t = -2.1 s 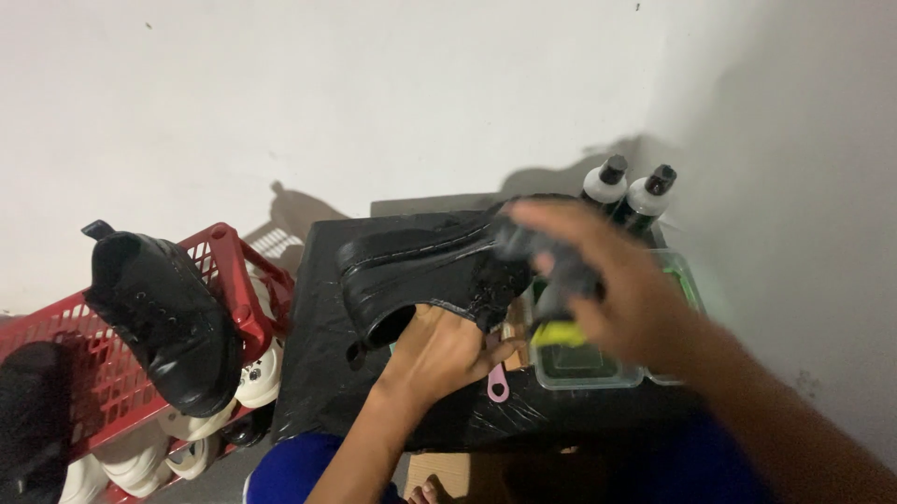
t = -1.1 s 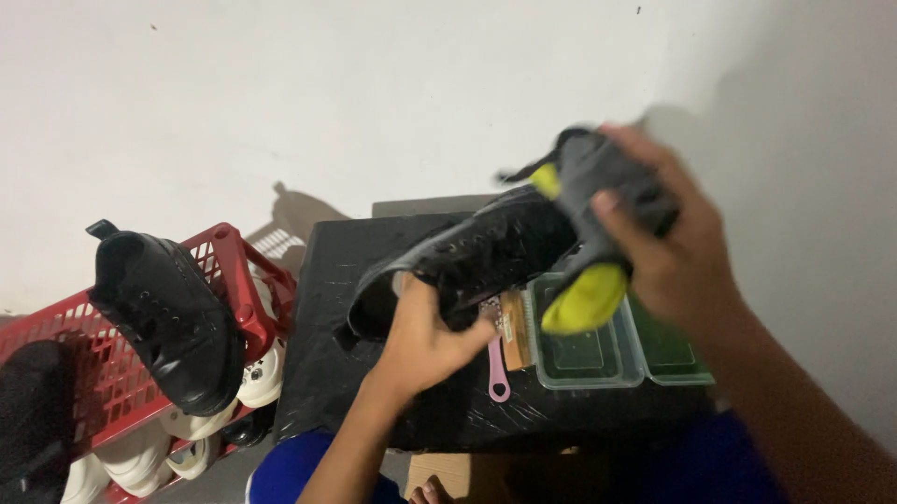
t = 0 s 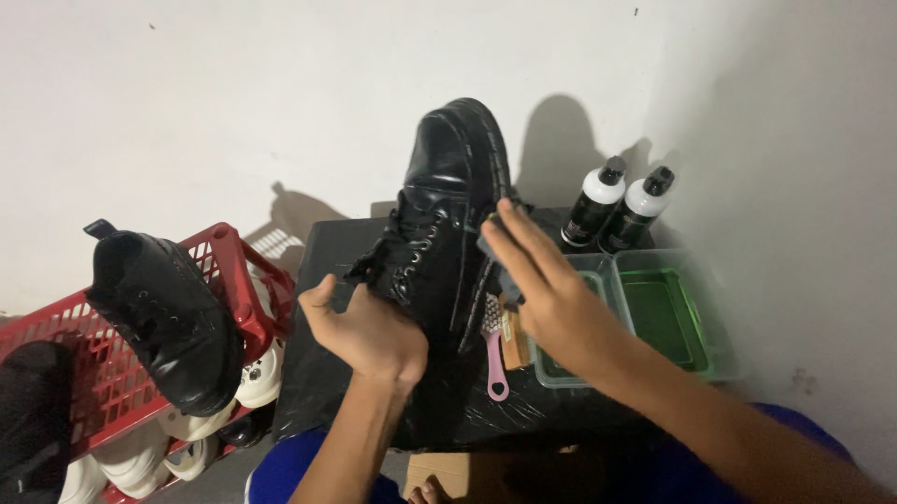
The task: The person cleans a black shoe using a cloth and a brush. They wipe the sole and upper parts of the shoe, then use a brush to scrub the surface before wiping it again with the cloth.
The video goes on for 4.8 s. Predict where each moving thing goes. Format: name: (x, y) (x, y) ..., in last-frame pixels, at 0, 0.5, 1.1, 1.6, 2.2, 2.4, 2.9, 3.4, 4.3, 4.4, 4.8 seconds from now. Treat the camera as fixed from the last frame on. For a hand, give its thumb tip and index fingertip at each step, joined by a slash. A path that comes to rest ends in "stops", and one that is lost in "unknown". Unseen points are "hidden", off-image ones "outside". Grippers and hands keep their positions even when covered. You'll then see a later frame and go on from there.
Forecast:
black lace-up shoe: (442, 224) (407, 211) (385, 218) (447, 219) (448, 200) (421, 202) (379, 205) (454, 221) (378, 219) (369, 227) (345, 222)
gray and yellow cloth: (505, 263) (459, 329) (506, 329) (545, 229) (467, 346) (467, 380) (492, 329) (510, 248) (439, 369) (435, 378) (467, 313)
left hand: (328, 271)/(395, 228) (293, 278)/(326, 223) (276, 276)/(306, 234) (327, 267)/(409, 218) (321, 272)/(436, 254) (284, 285)/(401, 300) (255, 262)/(328, 209) (329, 270)/(426, 247) (258, 278)/(328, 246) (253, 277)/(317, 243) (232, 272)/(305, 221)
right hand: (535, 278)/(481, 235) (497, 347)/(431, 313) (534, 332)/(455, 272) (562, 231)/(535, 171) (492, 337)/(438, 306) (484, 353)/(420, 335) (514, 332)/(444, 268) (533, 262)/(507, 199) (445, 403)/(405, 377) (448, 421)/(404, 397) (501, 330)/(445, 275)

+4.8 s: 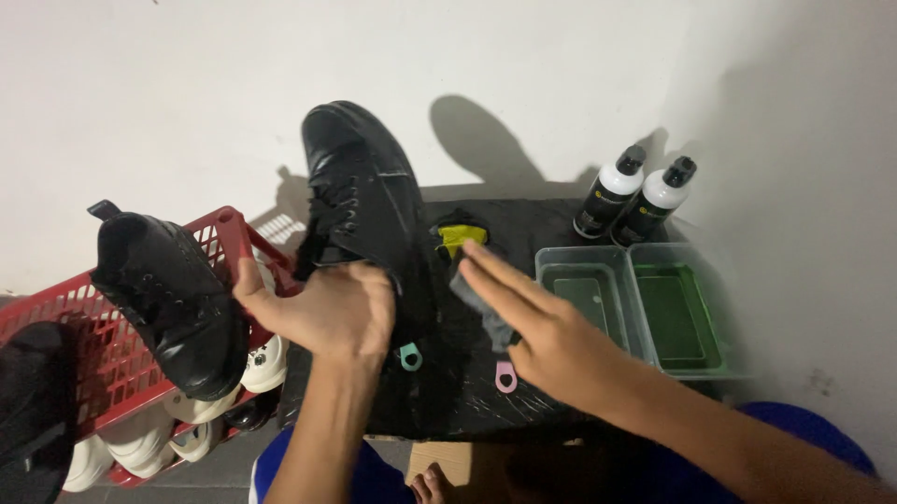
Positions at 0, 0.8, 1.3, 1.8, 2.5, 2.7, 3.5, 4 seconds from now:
black lace-up shoe: (362, 210) (357, 201) (346, 186) (381, 184) (426, 196) (450, 203) (473, 241) (472, 237)
gray and yellow cloth: (485, 308) (416, 362) (470, 362) stops
gray and yellow cloth: (460, 239) (460, 239) (460, 239) (464, 251) (545, 201) (585, 180) (615, 299) (579, 304)
left hand: (246, 258)/(320, 208) (237, 269)/(321, 231) (230, 248)/(276, 199) (246, 266)/(269, 241) (283, 221)/(359, 190) (308, 216)/(393, 192) (381, 231)/(431, 224) (353, 225)/(408, 215)
right hand: (517, 326)/(464, 268) (447, 380)/(406, 376) (445, 319)/(447, 297) (478, 286)/(470, 270) (571, 178)/(560, 152) (610, 158)/(585, 136) (548, 246)/(520, 263) (561, 216)/(546, 204)

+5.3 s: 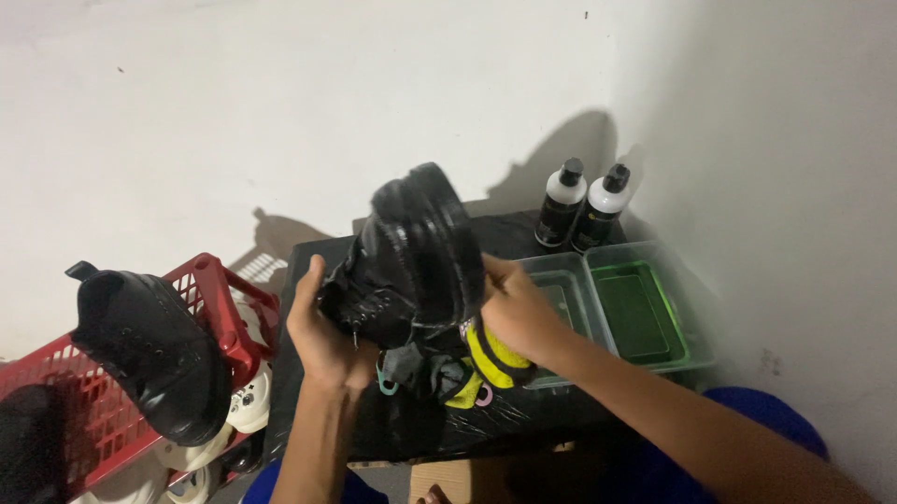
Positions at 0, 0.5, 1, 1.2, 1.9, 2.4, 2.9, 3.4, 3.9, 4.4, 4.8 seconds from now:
black lace-up shoe: (409, 259) (368, 260) (382, 288) (395, 287) (318, 253) (343, 246) (332, 251) (390, 256) (356, 247) (384, 234) (357, 223)
gray and yellow cloth: (493, 347) (477, 330) (480, 353) (495, 356) (481, 360) (495, 330) (491, 342) (491, 341) (493, 358) (520, 269) (493, 234)
left hand: (312, 256)/(368, 248) (268, 267)/(332, 238) (302, 263)/(329, 272) (316, 280)/(342, 293) (300, 268)/(315, 264) (294, 269)/(309, 268) (291, 264)/(305, 260) (325, 267)/(347, 269) (297, 265)/(319, 261) (262, 256)/(312, 234) (226, 255)/(291, 217)
right hand: (467, 276)/(440, 285) (444, 279)/(431, 284) (444, 282)/(422, 293) (471, 280)/(442, 297) (446, 285)/(431, 286) (470, 240)/(446, 266) (474, 251)/(472, 293) (449, 274)/(431, 289) (456, 289)/(447, 295) (552, 203)/(527, 245) (533, 182)/(510, 200)

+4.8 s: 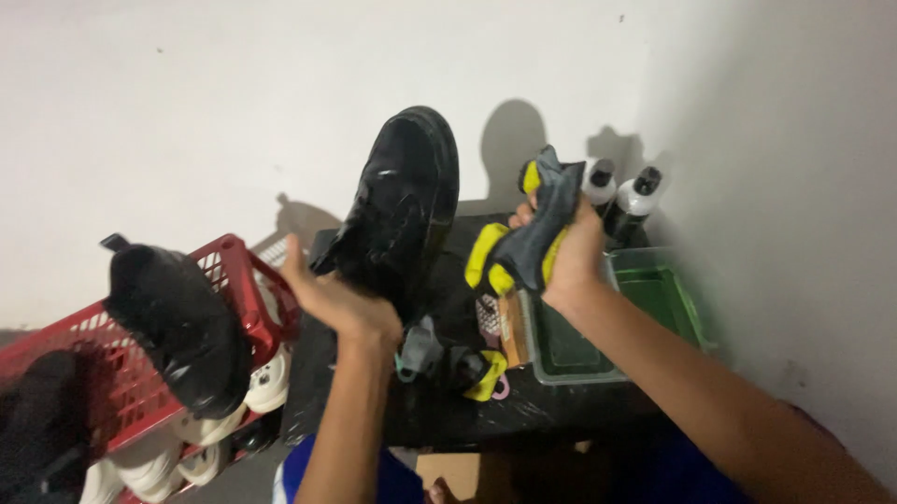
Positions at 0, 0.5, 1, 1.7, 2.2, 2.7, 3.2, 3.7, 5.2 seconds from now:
black lace-up shoe: (395, 213) (413, 209) (433, 207) (452, 208) (451, 212) (445, 210) (446, 211) (438, 212) (428, 211)
gray and yellow cloth: (530, 231) (474, 264) (479, 273) stops
left hand: (273, 236)/(330, 203) (306, 224)/(370, 207) (312, 236)/(404, 202) (371, 245)/(454, 211) (339, 247)/(445, 213) (332, 251)/(439, 222) (321, 249)/(428, 237) (318, 245)/(426, 226) (325, 239)/(407, 212)
right hand: (568, 183)/(544, 199) (460, 242)/(475, 224) (473, 272)/(475, 254) (463, 274)/(459, 260) (464, 277)/(455, 273) (464, 297)/(463, 302) (492, 249)/(495, 235) (487, 255)/(485, 225) (473, 355)/(454, 319)

